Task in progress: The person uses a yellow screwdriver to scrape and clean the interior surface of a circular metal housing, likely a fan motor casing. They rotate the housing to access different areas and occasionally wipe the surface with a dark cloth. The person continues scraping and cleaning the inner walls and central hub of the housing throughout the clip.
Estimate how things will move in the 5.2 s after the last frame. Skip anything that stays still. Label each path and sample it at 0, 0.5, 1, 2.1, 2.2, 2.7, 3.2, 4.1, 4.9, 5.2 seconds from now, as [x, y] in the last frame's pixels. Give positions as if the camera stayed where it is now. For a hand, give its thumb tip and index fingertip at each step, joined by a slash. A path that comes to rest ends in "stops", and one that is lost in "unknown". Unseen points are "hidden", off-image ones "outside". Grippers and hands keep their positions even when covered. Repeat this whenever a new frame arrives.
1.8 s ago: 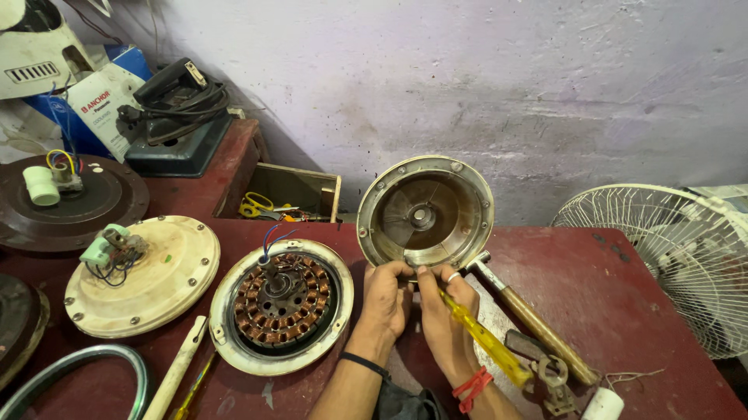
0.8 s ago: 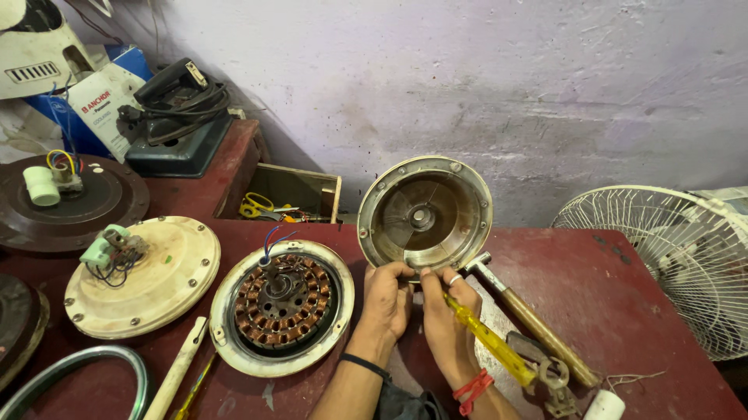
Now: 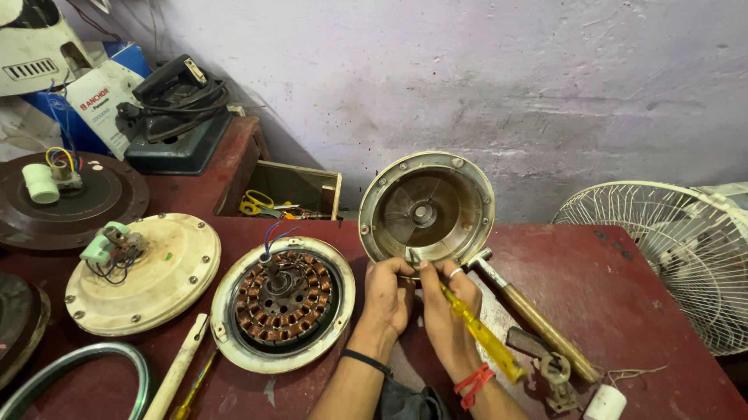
round metal fan motor housing: [427, 211] [426, 212] [425, 213] [428, 215] [424, 213] [422, 216] [411, 218] [415, 227] [424, 246] [420, 244]
large yellow screwdriver: [472, 322] [471, 325] [468, 324] [470, 326] [466, 337] [466, 329] [474, 337] [468, 334] [479, 366] [485, 376]
left hand: [408, 265]/[404, 261] [409, 266]/[404, 263] [407, 268]/[403, 265] [410, 267]/[403, 266] [406, 273]/[403, 263] [405, 269]/[399, 266] [401, 272]/[402, 269] [398, 276]/[398, 272] [403, 298]/[398, 289] [402, 297]/[400, 290]
right hand: [425, 267]/[423, 283] [427, 268]/[425, 283] [426, 269]/[423, 285] [430, 269]/[428, 284] [425, 272]/[424, 286] [425, 266]/[428, 283] [425, 278]/[426, 275] [422, 288]/[426, 280] [426, 310]/[431, 307] [432, 313]/[439, 308]

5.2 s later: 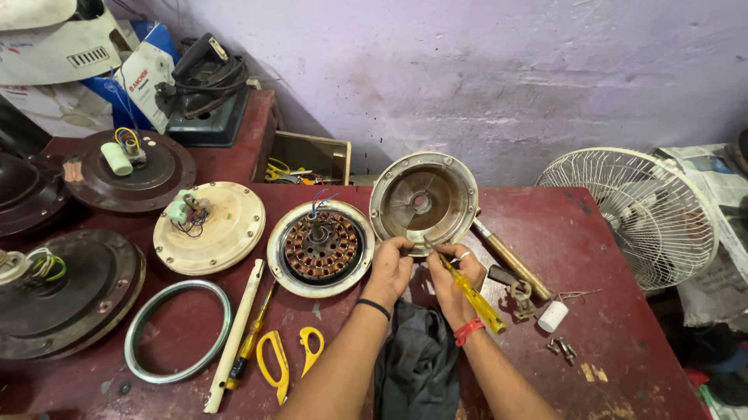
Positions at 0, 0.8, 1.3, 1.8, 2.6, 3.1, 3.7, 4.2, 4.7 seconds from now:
large yellow screwdriver: [469, 292] [452, 297] [440, 308] [436, 312] [438, 299] [445, 298] [442, 308] stops
right hand: [432, 250]/[437, 247] [423, 255]/[428, 250] [415, 259]/[421, 258] [411, 260]/[418, 257] [429, 252]/[434, 252] [434, 253]/[440, 254] [419, 260]/[423, 258] stops

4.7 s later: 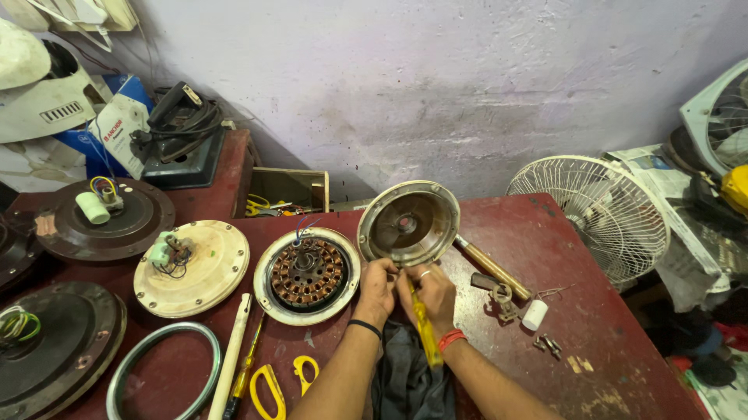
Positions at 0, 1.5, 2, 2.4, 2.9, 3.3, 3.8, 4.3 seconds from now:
large yellow screwdriver: [422, 317] [413, 312] [417, 302] [411, 312] [423, 303] [442, 306] [449, 300] [454, 294]
left hand: [393, 267]/[391, 262] [396, 260]/[394, 244] stops
right hand: [400, 274]/[404, 273] [402, 271]/[408, 270] [404, 271]/[410, 275] [403, 269]/[409, 267] [409, 272]/[414, 270] [417, 272]/[422, 268] [419, 268]/[423, 264] [422, 266]/[427, 262]

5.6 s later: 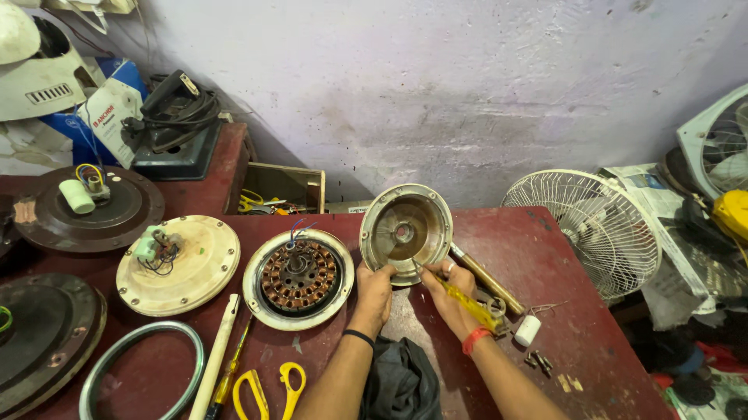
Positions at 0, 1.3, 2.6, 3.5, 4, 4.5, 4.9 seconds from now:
large yellow screwdriver: [458, 297] [447, 314] [450, 306] [447, 312] [437, 331] [448, 322] [444, 325]
right hand: [426, 275]/[428, 273] [421, 281]/[424, 281] [422, 274]/[422, 274] [419, 276]/[420, 276] [409, 290]/[413, 283] [423, 282]/[424, 281] [417, 285]/[418, 280]

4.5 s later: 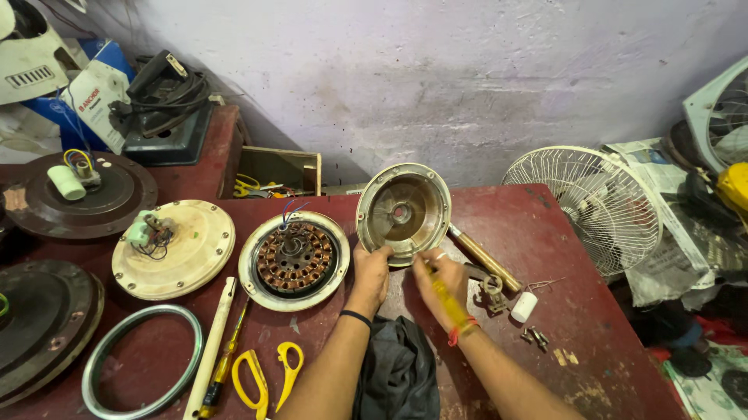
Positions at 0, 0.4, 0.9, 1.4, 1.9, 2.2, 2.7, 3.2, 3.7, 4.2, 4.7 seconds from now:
round metal fan motor housing: [403, 213] [403, 213] [406, 215] [402, 225] [402, 231] [402, 231] [402, 231] [398, 224] [400, 225] [395, 231] [393, 228]
large yellow screwdriver: [445, 297] [443, 298] [434, 319] [500, 310] [515, 339] [519, 352] [551, 309] [451, 361] [432, 376] stops
dark grey cloth: [396, 370] [396, 370] [396, 370] [396, 370] [394, 354] [397, 373] [391, 364] [395, 348] [395, 348] [418, 315] [406, 316]
left hand: [393, 248]/[390, 226] [394, 248]/[391, 226] [397, 246]/[398, 232] [397, 248]/[393, 242] [384, 289]/[383, 282] [399, 305]/[398, 311] [404, 309]/[396, 301] [386, 247]/[378, 253] [389, 252]/[365, 232] [371, 239]/[367, 232] [375, 251]/[370, 239]
right hand: [420, 258]/[421, 257] [414, 262]/[415, 257] [409, 270]/[411, 261] [429, 264]/[432, 258] [422, 314]/[421, 310] [418, 311]/[418, 308] [475, 302]/[473, 320] [452, 335]/[473, 336] [423, 292]/[423, 289] [448, 259]/[454, 245] [413, 254]/[415, 238]

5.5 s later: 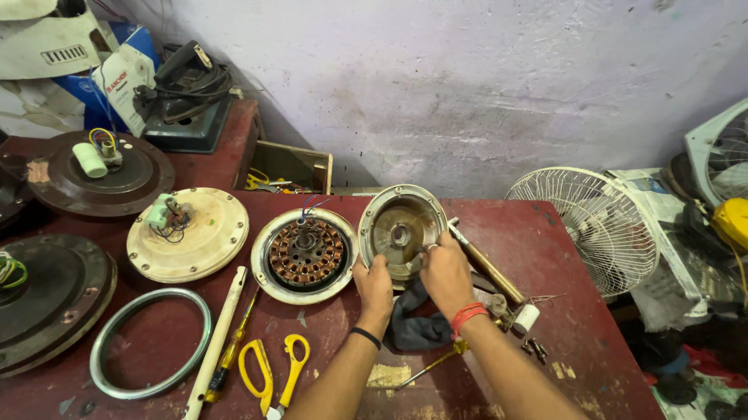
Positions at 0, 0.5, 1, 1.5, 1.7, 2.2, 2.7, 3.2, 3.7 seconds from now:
large yellow screwdriver: [451, 352] [451, 352] [460, 349] [435, 315] [477, 250] [469, 239] [463, 239] [459, 239] [472, 242]
dark grey cloth: [416, 317] [400, 346] [399, 337] stops
left hand: [382, 257]/[382, 246] [388, 256]/[379, 243] [398, 264]/[385, 241] [386, 253]/[379, 236] [388, 252]/[386, 240] [395, 257]/[394, 242] [391, 258]/[397, 248] [388, 264]/[394, 258] [391, 267]/[396, 259]
right hand: [424, 255]/[427, 252] [416, 333]/[400, 321] [438, 348]/[453, 371] [452, 323]/[444, 307] [469, 273]/[462, 260] [426, 249]/[439, 242] [425, 249]/[437, 245] stops

